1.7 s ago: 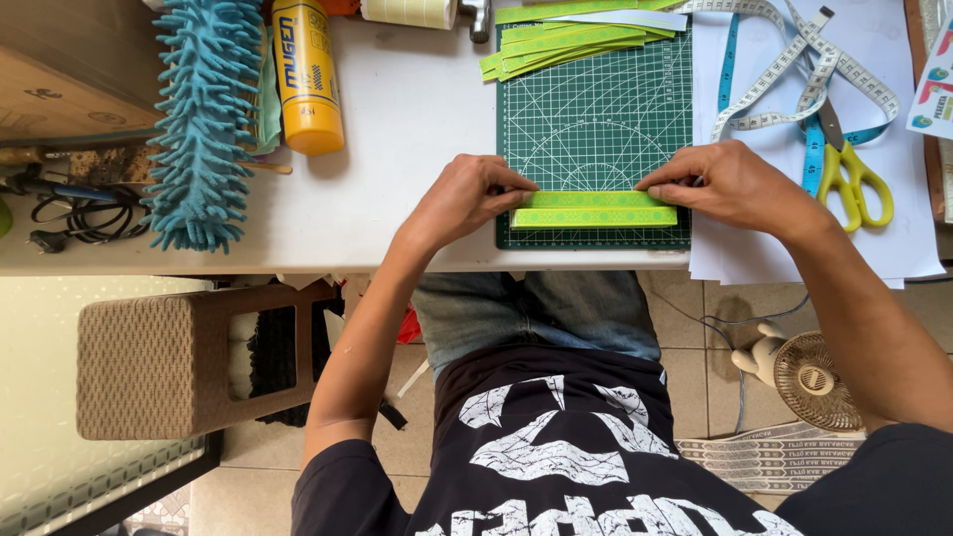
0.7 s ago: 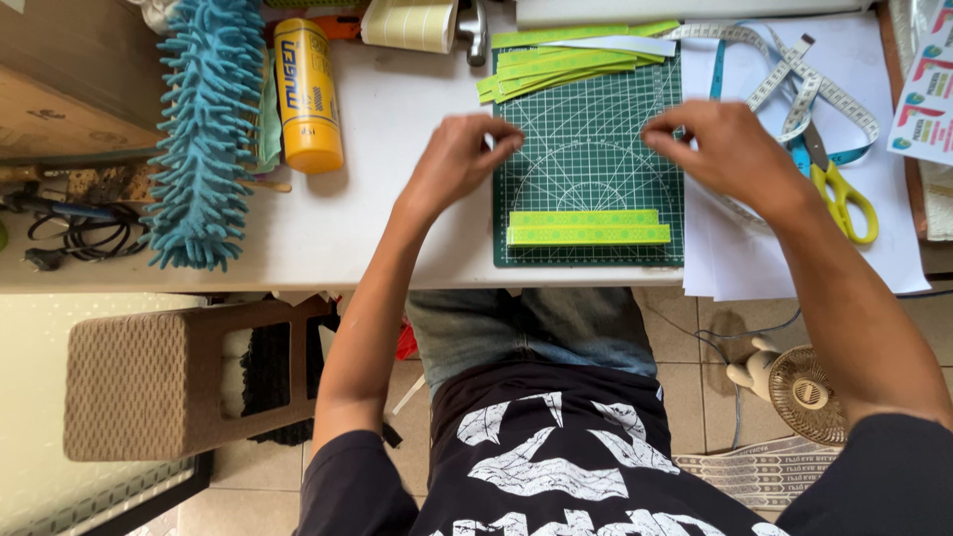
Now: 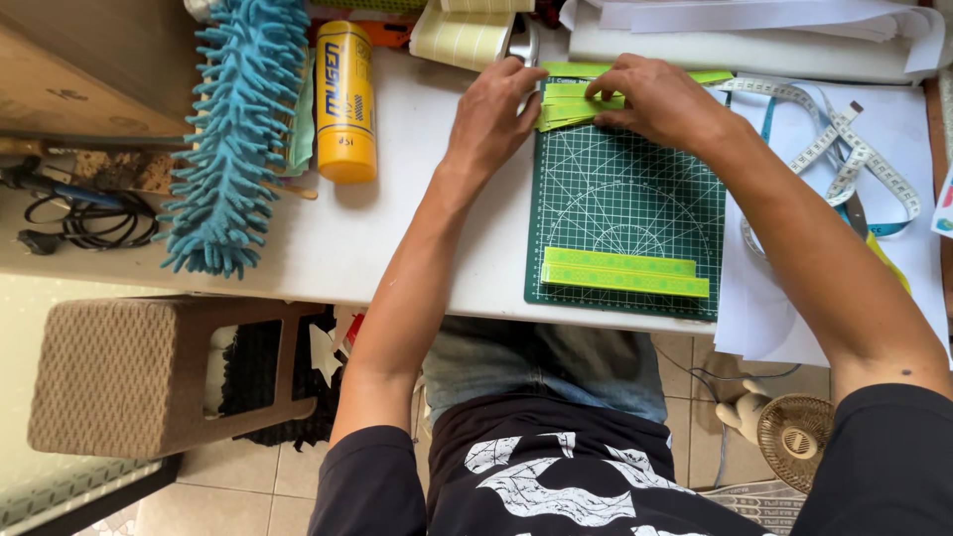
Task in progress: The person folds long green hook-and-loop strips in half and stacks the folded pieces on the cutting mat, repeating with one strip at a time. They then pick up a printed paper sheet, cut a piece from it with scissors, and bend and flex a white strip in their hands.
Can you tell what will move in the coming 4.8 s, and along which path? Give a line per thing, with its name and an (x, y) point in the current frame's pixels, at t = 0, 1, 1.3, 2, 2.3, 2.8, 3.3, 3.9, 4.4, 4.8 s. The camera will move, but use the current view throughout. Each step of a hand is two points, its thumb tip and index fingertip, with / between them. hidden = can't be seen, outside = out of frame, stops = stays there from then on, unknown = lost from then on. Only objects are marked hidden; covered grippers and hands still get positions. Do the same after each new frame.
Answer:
lime green strip bundle: (584, 115) (605, 141) (635, 158) (629, 164) (628, 156) (629, 167) (625, 251) (622, 260) stops
left hand: (537, 92)/(541, 72) (573, 139)/(574, 132) (576, 153)/(579, 144) (571, 161)/(578, 150) (570, 158)/(577, 147) (575, 156)/(581, 148) (559, 238)/(569, 226) (561, 250)/(567, 242) (563, 204)/(563, 196) (581, 115)/(577, 97)
right hand: (599, 122)/(592, 93) (642, 159)/(643, 145) (686, 178)/(694, 166) (673, 184)/(675, 165) (672, 184)/(673, 165) (683, 186)/(681, 175) (690, 257)/(679, 243) (688, 264)/(683, 253) (692, 246)/(688, 233) (692, 240)/(686, 224)

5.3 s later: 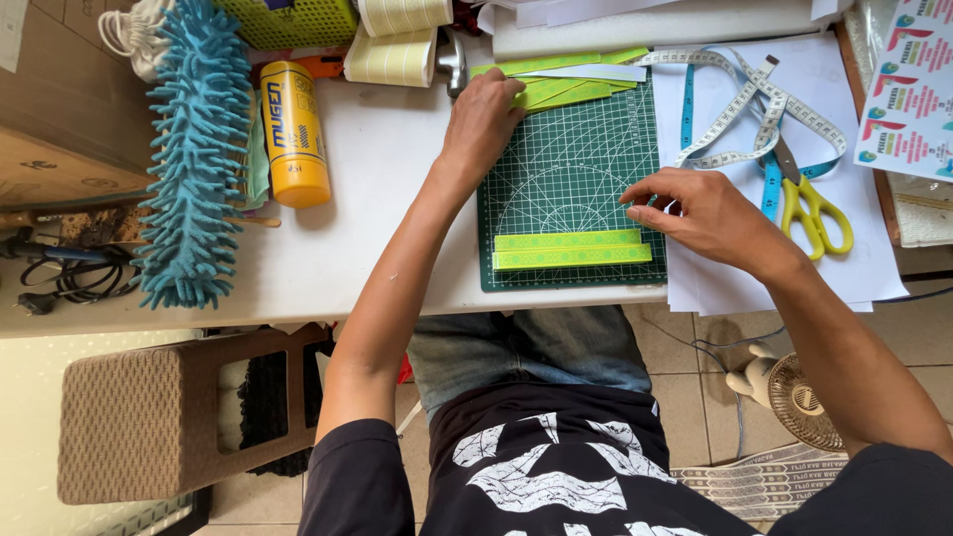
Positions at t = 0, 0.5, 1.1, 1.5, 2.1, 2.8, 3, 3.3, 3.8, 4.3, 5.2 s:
lime green strip bundle: (560, 92) (560, 92) (565, 93) (572, 93) (580, 97) (573, 165) (573, 180) (565, 183) stops
left hand: (521, 111)/(519, 90) (526, 109)/(520, 85) (521, 106)/(520, 98) (524, 104)/(523, 87) (521, 119)/(530, 100) (532, 169)/(541, 157) (533, 179)/(538, 166) (504, 184)/(510, 166) (497, 184)/(499, 170) (501, 184)/(505, 164) (509, 179)/(517, 162)
right hand: (633, 214)/(627, 198) (631, 218)/(625, 200) (631, 222)/(623, 206) (633, 224)/(626, 205) (631, 208)/(626, 192) (585, 170)/(587, 160) (597, 186)/(599, 171) (605, 187)/(609, 171) (618, 188)/(618, 171) (616, 191)/(618, 176) (612, 189)/(611, 173)

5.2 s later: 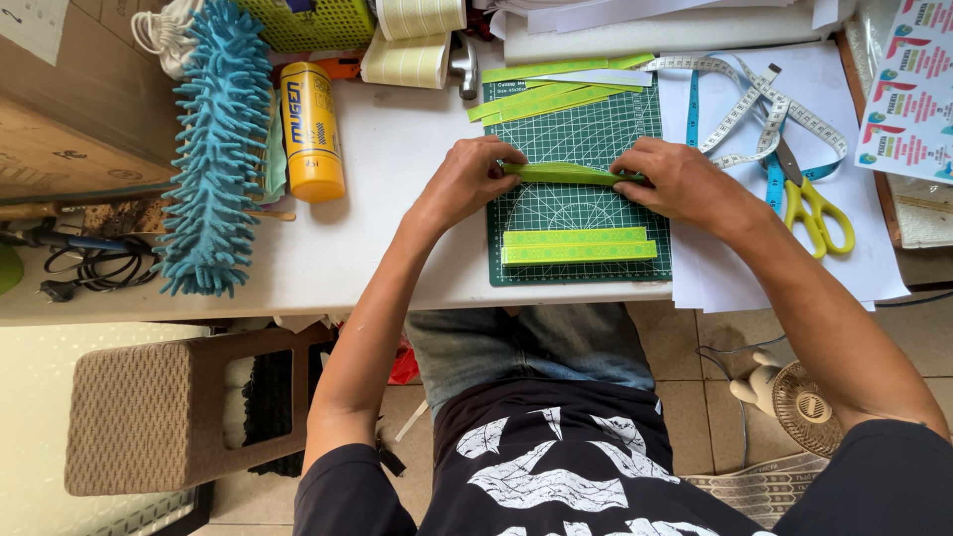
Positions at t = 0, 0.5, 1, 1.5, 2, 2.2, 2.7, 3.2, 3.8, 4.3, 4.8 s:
lime green strip bundle: (569, 173) (571, 181) (571, 181) (571, 180) (571, 184) (573, 187) (575, 194) (575, 232) stops
left hand: (517, 178)/(526, 162) (517, 181)/(526, 170) (516, 182)/(524, 171) (516, 180)/(526, 169) (516, 186)/(524, 177) (516, 188)/(525, 178) (514, 196)/(527, 183) (516, 228)/(523, 219) (515, 236)/(515, 230) (536, 272)/(530, 221) (530, 269)/(531, 226)
right hand: (618, 189)/(617, 174) (624, 193)/(624, 177) (621, 191)/(620, 177) (621, 192)/(620, 177) (628, 195)/(629, 182) (630, 194)/(632, 183) (637, 198)/(627, 187) (644, 227)/(635, 219) (639, 229)/(636, 220) (619, 274)/(603, 216) (623, 268)/(600, 222)

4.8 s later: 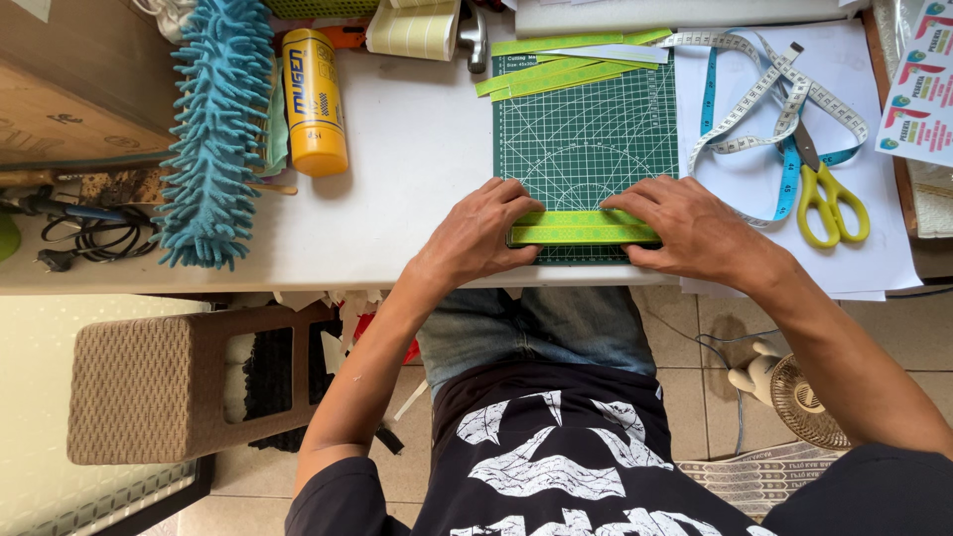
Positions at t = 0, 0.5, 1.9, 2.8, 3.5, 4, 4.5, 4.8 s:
green strip with white back: hidden hidden (581, 140) (591, 121) (570, 95) (567, 89) (587, 85) (612, 121)
green strip with white back: hidden hidden hidden hidden hidden (585, 152) (605, 175) (605, 175)
green strip with white back: (605, 52) (605, 52) (581, 143) hidden hidden (603, 130) (619, 138) (624, 142)
left hand: (535, 251)/(537, 207) (530, 101)/(524, 81) (557, 104)/(555, 104) (550, 111)/(561, 95) (520, 68)/(518, 51) (527, 67)/(528, 57) (547, 69)/(548, 65) (581, 111)/(583, 104)
right hand: (630, 252)/(607, 204) (637, 137)/(637, 111) (619, 140)/(615, 128) (609, 147)/(616, 116) (627, 117)/(632, 114) (618, 167)/(620, 160) (633, 143)/(637, 118) (622, 144)/(609, 85)

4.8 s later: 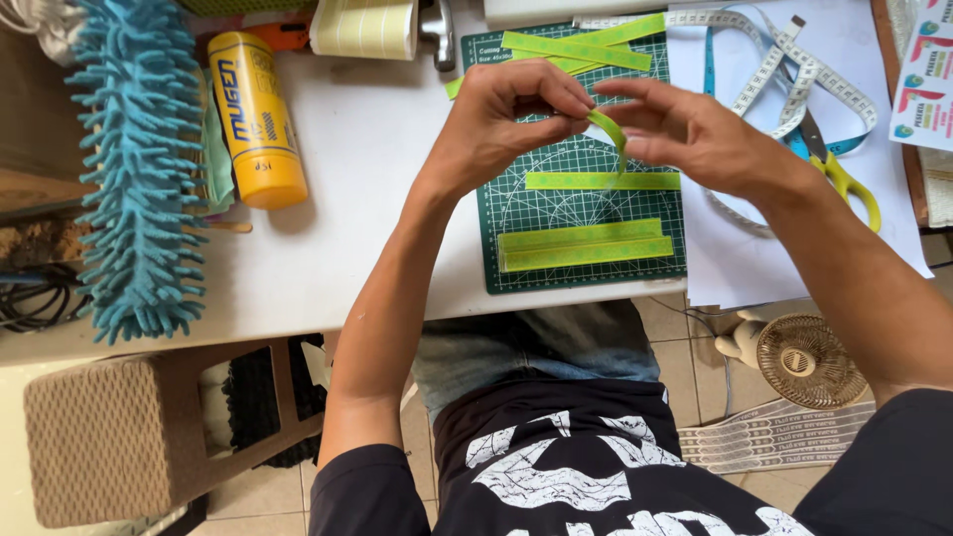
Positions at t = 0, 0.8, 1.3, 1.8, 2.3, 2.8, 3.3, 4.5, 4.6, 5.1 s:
green strip with white back: (612, 131) (601, 181) (603, 180) (609, 164) (594, 221) (586, 232) stops
green strip with white back: (602, 182) (602, 182) (603, 182) (607, 165) (591, 221) (584, 232) (580, 234) hidden hidden hidden
green strip with white back: (608, 137) (608, 137) (608, 137) (608, 137) (608, 137) (608, 137) (608, 137) (606, 152) (609, 162) (586, 170)
left hand: (577, 122)/(579, 115) (555, 167)/(560, 146) (568, 182)/(566, 166) (555, 146)/(571, 137) (522, 217)/(526, 205) (513, 229)/(516, 219) (504, 237)/(505, 227) (575, 162)/(571, 140) (597, 162)/(600, 123) (567, 108)/(619, 141)
right hand: (624, 156)/(603, 84) (651, 189)/(651, 160) (650, 197)/(657, 179) (671, 188)/(659, 170) (664, 212)/(652, 201) (661, 221)/(649, 208) (655, 218)/(643, 203) (658, 171)/(668, 160) (649, 176)/(657, 163) (649, 176)/(651, 153)

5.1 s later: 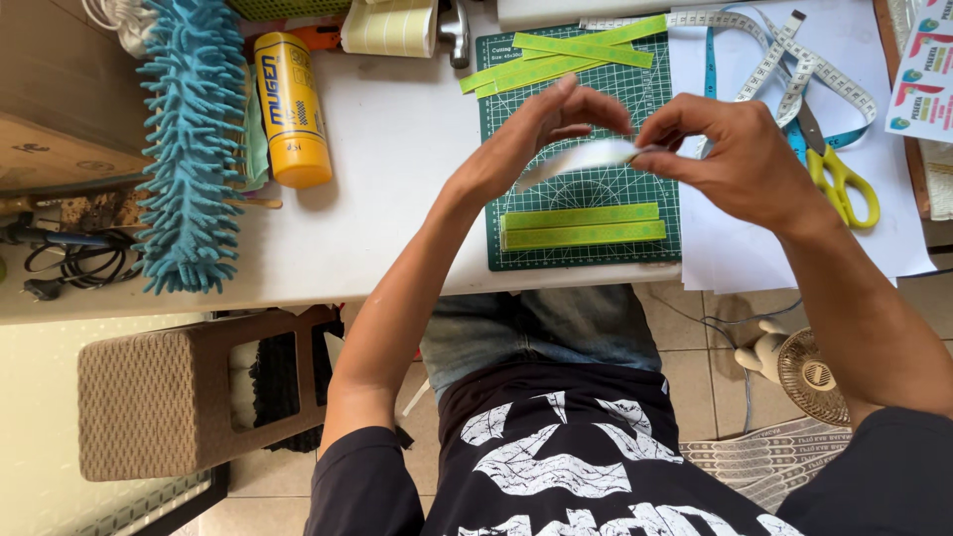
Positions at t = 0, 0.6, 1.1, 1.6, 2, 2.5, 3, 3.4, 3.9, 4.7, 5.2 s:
green strip with white back: (584, 156) (595, 175) (591, 190) (587, 208) (584, 216) stops
lime green strip: (582, 49) (582, 49) (582, 49) (582, 49) (582, 49) (582, 49) (582, 49) (561, 46) (559, 53) (545, 63) (548, 68)
lime green strip bundle: (557, 64) (557, 64) (557, 64) (557, 64) (557, 64) (557, 64) (557, 64) (542, 68) (541, 72) stops
left hand: (560, 93)/(614, 128) (555, 180)/(579, 162) (542, 192)/(547, 175) (530, 205)/(535, 197) (529, 214)/(534, 201) (515, 215)/(515, 208) (506, 134)/(507, 124) (494, 69)/(490, 51) (502, 70)/(500, 56) (493, 62)/(495, 47) (522, 97)/(516, 56)
right hand: (638, 158)/(641, 138) (669, 174)/(652, 167) (666, 186)/(655, 173) (661, 200)/(649, 192) (653, 207)/(647, 197) (653, 208)/(648, 198) (643, 145)/(641, 134) (579, 59)/(582, 24) (581, 64)/(585, 34) (573, 85)/(577, 61) (574, 85)/(573, 60)

